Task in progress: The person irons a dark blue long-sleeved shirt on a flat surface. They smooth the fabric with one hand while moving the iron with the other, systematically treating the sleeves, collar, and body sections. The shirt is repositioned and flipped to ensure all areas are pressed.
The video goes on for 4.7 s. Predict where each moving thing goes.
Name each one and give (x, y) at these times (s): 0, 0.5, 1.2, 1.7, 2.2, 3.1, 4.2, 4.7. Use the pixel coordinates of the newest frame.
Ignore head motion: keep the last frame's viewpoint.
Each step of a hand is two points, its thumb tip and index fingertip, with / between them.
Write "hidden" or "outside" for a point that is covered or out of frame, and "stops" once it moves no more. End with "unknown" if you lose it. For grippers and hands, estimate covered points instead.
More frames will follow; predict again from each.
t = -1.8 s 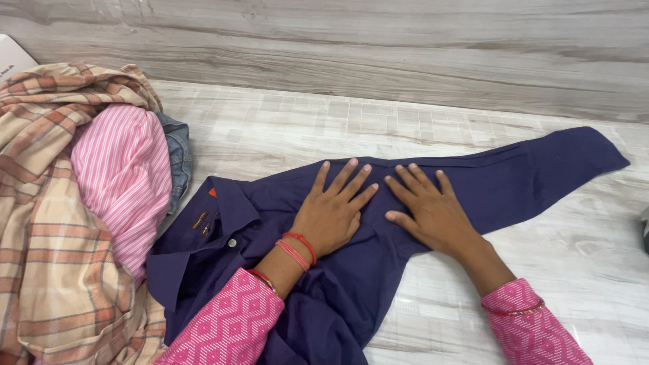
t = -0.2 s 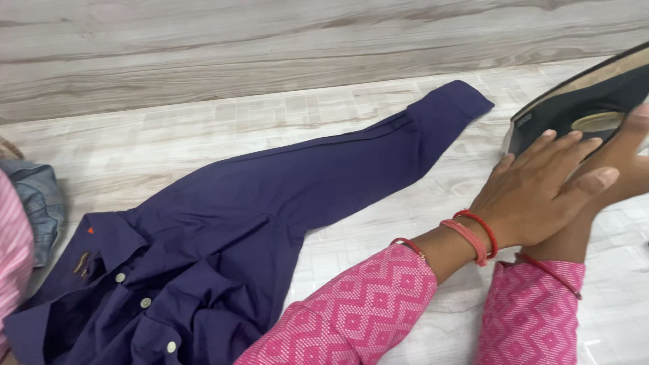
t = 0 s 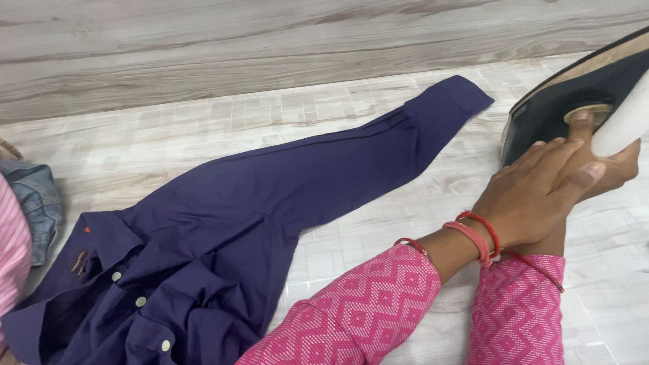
dark blue long-sleeved shirt: (225, 241) (192, 229) (239, 264) (239, 268) (190, 257) (229, 265) (230, 272) (194, 248)
black iron with white handle: (583, 109) (385, 140) (266, 192) (314, 190) (325, 172) (358, 214) (385, 190) (404, 191)
left hand: (599, 173)/(576, 141) (312, 173)/(299, 147) (213, 212)/(183, 177) (214, 210)/(196, 179) (276, 192)/(259, 159) (241, 193)/(234, 162) (239, 191)/(235, 162) (304, 179)/(298, 151)
right hand: (588, 118)/(611, 112) (375, 123)/(396, 78) (206, 173)/(202, 146) (261, 171)/(257, 143) (275, 153)/(273, 127) (323, 213)/(312, 181) (345, 165)/(353, 138) (380, 174)/(377, 140)

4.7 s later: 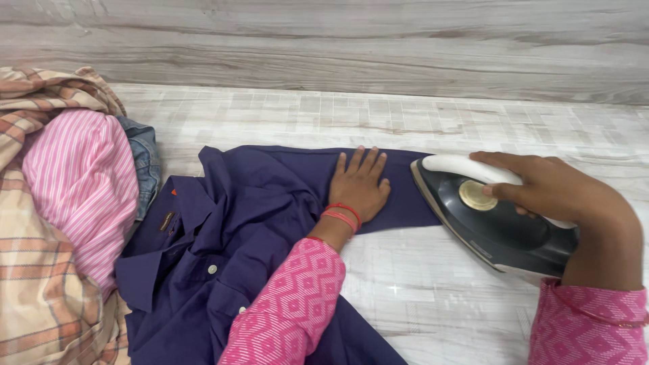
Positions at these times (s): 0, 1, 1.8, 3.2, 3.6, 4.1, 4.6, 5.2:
dark blue long-sleeved shirt: (269, 228) (241, 227) (234, 226) (247, 235) (248, 229) (247, 228) (242, 231) (252, 260)
black iron with white handle: (492, 211) (412, 179) (471, 211) (508, 189) (550, 193) (639, 112) (636, 133) (542, 158)
left hand: (386, 181)/(382, 152) (356, 202)/(347, 166) (349, 197)/(335, 160) (431, 208)/(424, 175) (430, 209)/(423, 175) (434, 216)/(428, 191) (425, 222)/(422, 196) (215, 308)/(244, 241)
right hand: (482, 190)/(480, 156) (409, 149)/(412, 122) (470, 175)/(477, 149) (507, 159)/(520, 134) (549, 162)/(592, 133) (622, 140)/outside (596, 164)/outside (284, 301)/(288, 259)

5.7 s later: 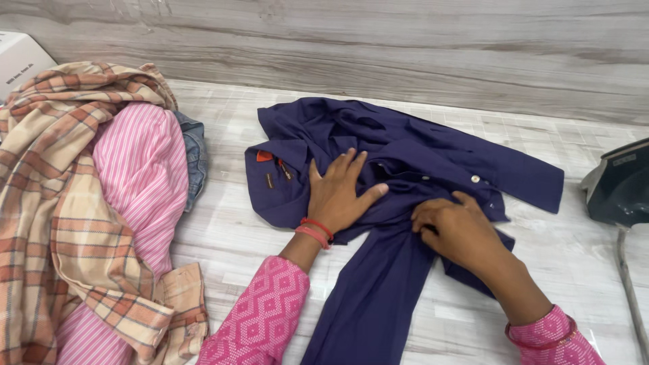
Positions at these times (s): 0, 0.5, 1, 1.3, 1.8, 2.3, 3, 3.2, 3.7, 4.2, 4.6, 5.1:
dark blue long-sleeved shirt: (390, 177) (386, 174) (378, 180) (349, 184) (354, 173) (351, 185) (348, 217) (362, 209) (391, 91) (370, 162) (414, 137) (386, 155)
left hand: (384, 192)/(363, 152) (332, 195)/(351, 163) (296, 200)/(319, 202) (223, 147)/(238, 129) (302, 141)/(270, 115) (299, 159)/(276, 143) (268, 197)/(257, 161) (269, 161)/(261, 142) (293, 130)/(250, 108) (256, 102)/(254, 93) (364, 219)/(369, 172) (314, 207)/(314, 197)
right hand: (423, 233)/(417, 228) (359, 321)/(382, 304) (518, 217)/(530, 195) (437, 222)/(452, 148) (414, 186)/(439, 123) (418, 188)/(429, 180) (447, 230)/(452, 216) (472, 198)/(474, 189) (558, 74)/(561, 68) (481, 231)/(499, 206) (547, 100)/(558, 90) (627, 191)/(567, 140)

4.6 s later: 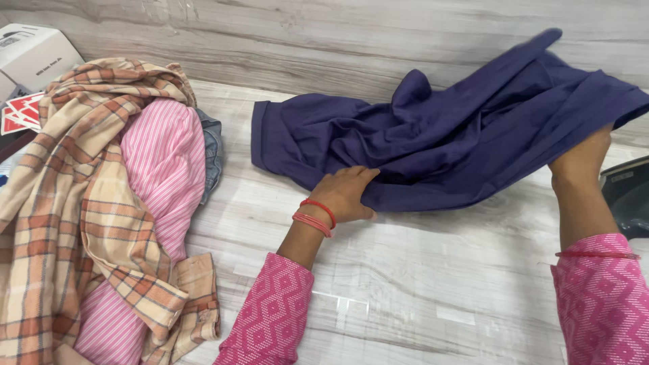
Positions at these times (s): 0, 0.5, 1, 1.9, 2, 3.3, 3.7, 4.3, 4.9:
dark blue long-sleeved shirt: (426, 142) (398, 158) (411, 167) (344, 155) (342, 155) (349, 165) (361, 175) (353, 172) (359, 165)
left hand: (373, 221)/(379, 175) (325, 206)/(325, 197) (410, 204)/(407, 182) (389, 206)/(394, 187) (377, 193)/(384, 185) (395, 253)/(407, 242) (403, 266)/(412, 257) (425, 229)/(425, 203) (380, 200)/(366, 175)
right hand: (561, 110)/(573, 101) (642, 203)/(581, 151) outside/(646, 129) (461, 214)/(478, 211) (441, 238)/(453, 202) (417, 206)/(414, 192) (453, 200)/(460, 183) (491, 192)/(503, 168) (472, 245)/(489, 209)

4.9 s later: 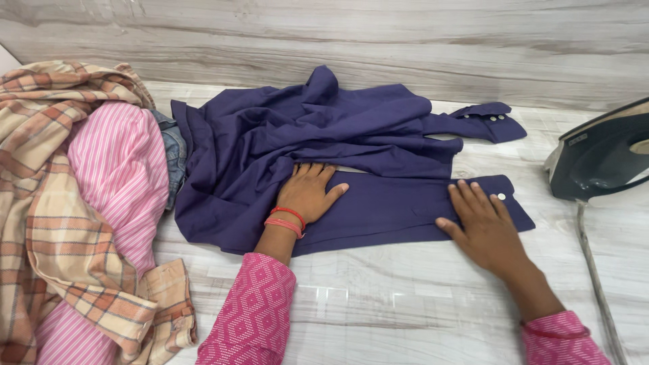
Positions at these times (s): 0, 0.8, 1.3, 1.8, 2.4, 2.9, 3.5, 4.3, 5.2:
dark blue long-sleeved shirt: (324, 154) (316, 167) (314, 162) (315, 161) (304, 159) (308, 160) (308, 156) (313, 162) (303, 157)
black iron with white handle: (603, 154) (630, 149) (563, 200) (505, 197) (495, 213) (474, 218) (471, 230) (501, 227) (432, 219)
left hand: (347, 186)/(333, 163) (480, 233)/(471, 201) (464, 215)/(463, 191) (449, 214)/(443, 185) (375, 193)/(373, 165) (367, 186)/(368, 163) (357, 183)/(355, 162) (374, 193)/(367, 197) (327, 188)/(337, 178)
right hand: (437, 221)/(451, 186) outside (563, 183)/(581, 139) (507, 166)/(515, 139) (481, 195)/(501, 169) (453, 203)/(466, 185) (462, 226)/(470, 208) (484, 207)/(503, 187) (411, 210)/(418, 186)

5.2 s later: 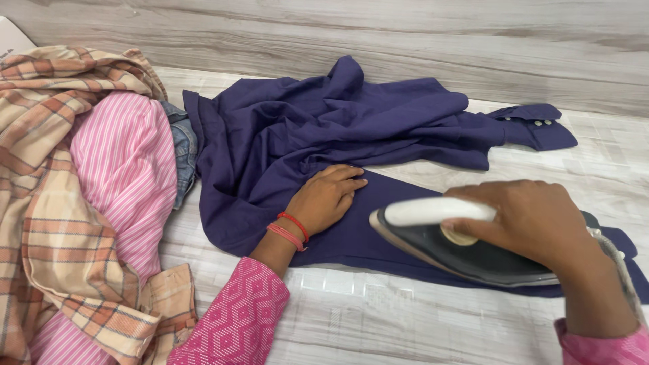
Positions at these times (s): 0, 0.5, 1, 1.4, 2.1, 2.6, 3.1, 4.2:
dark blue long-sleeved shirt: (324, 157) (327, 154) (329, 150) (331, 148) (334, 173) (337, 169) (336, 152) (339, 147)
black iron with white handle: (472, 241) (449, 260) (442, 229) (479, 236) (556, 232) (468, 250) (437, 203) (418, 214)
left hand: (350, 194)/(361, 183) (341, 187)/(356, 176) (336, 183)/(353, 171) (339, 187)/(349, 170) (517, 345)/(509, 283) (460, 288)/(445, 291) (346, 194)/(344, 185) (316, 186)/(316, 162)
right hand: (445, 226)/(452, 198) (433, 262)/(427, 227) (416, 219)/(421, 194) (466, 231)/(473, 204) (556, 221)/(563, 182) (460, 239)/(456, 189) (414, 182)/(432, 149) (383, 200)/(414, 175)

